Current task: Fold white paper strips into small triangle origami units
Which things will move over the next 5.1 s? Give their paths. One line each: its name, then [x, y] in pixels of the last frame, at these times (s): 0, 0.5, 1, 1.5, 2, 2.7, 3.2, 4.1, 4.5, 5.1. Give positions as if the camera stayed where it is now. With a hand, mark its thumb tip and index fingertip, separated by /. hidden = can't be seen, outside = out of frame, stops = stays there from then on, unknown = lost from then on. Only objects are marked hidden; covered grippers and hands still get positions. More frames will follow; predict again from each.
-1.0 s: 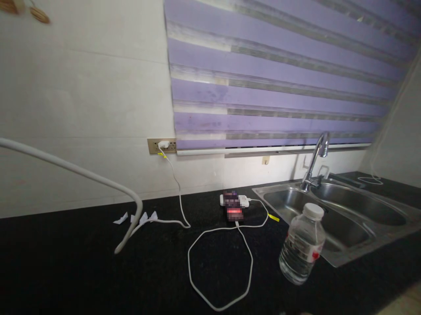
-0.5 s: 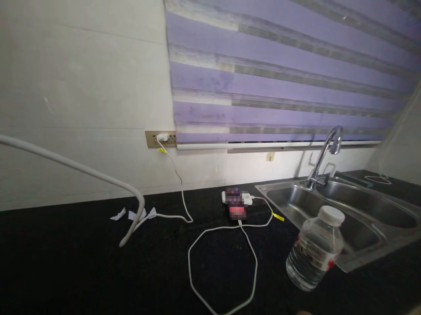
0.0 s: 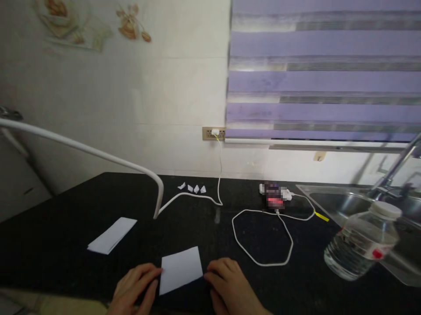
white paper sheet: [181, 270] [177, 272] [178, 293] [184, 267] [193, 222] [191, 226] [191, 227] [191, 233] [192, 233] [193, 228]
left hand: [154, 289]/[160, 271] outside/[170, 277] outside/[173, 297] [174, 273]/[181, 260] [190, 222]/[191, 217] [183, 232]/[190, 228] [185, 234]/[186, 236] [186, 235]/[181, 233] [186, 236]/[182, 234] [187, 228]/[184, 218]
right hand: [211, 293]/[199, 281] outside/[178, 288] outside/[178, 298] [197, 273]/[188, 272] [198, 221]/[195, 222] [201, 228]/[196, 228] [198, 233]/[197, 232] [195, 232]/[199, 223] [196, 233]/[198, 226] [196, 229]/[195, 227]

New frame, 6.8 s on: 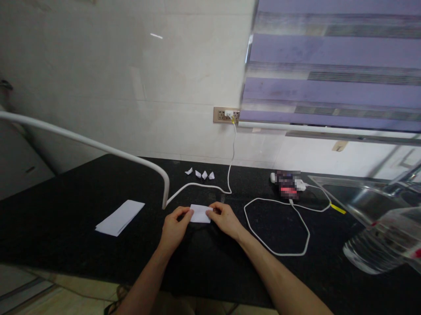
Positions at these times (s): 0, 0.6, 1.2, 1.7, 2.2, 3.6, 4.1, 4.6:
white paper sheet: [201, 214] [204, 216] [207, 217] [210, 219] [206, 212] [206, 208] stops
left hand: [193, 211]/[193, 211] [199, 211]/[201, 213] [198, 213]/[200, 217] [205, 218]/[205, 225] [202, 213]/[202, 220] [202, 213]/[203, 211] stops
right hand: [209, 212]/[207, 212] [206, 208]/[203, 210] [209, 207]/[206, 209] [210, 210]/[207, 212] [209, 203]/[206, 200] [205, 215]/[202, 211] [207, 212]/[204, 207] [206, 213]/[204, 206]

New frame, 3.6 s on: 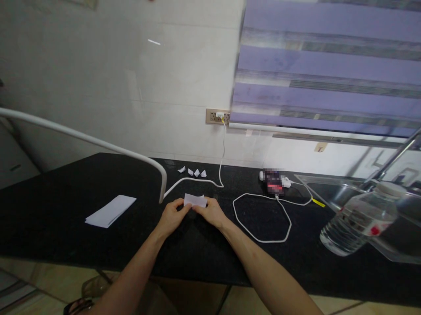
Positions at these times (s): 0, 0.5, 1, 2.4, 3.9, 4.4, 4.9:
white paper sheet: [195, 200] [194, 198] [194, 198] [198, 196] [200, 196] [202, 196] [199, 199]
right hand: [194, 206]/[192, 203] [197, 204]/[194, 200] [195, 204]/[193, 199] [208, 201]/[206, 205] stops

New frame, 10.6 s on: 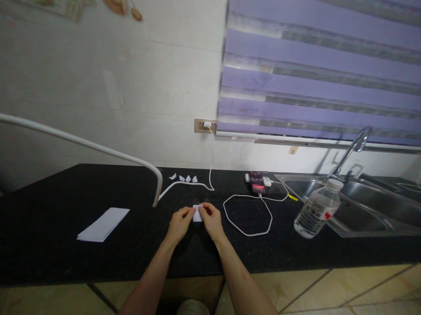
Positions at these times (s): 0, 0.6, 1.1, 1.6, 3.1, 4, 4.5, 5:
white paper sheet: [197, 213] [197, 214] [198, 219] [207, 211] [198, 216] [196, 209] stops
right hand: [200, 207]/[199, 206] [200, 208]/[198, 207] [199, 209]/[197, 210] [211, 203]/[207, 204] [199, 208]/[196, 210] [202, 204]/[199, 212] stops

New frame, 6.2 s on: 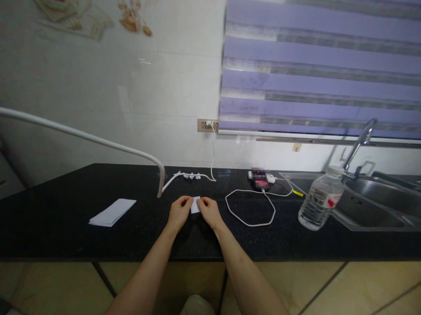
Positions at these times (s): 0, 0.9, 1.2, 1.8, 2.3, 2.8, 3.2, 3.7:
right hand: [200, 199]/[196, 203] [203, 198]/[200, 198] [200, 200]/[198, 200] [202, 199]/[198, 199] [202, 199]/[200, 198] stops

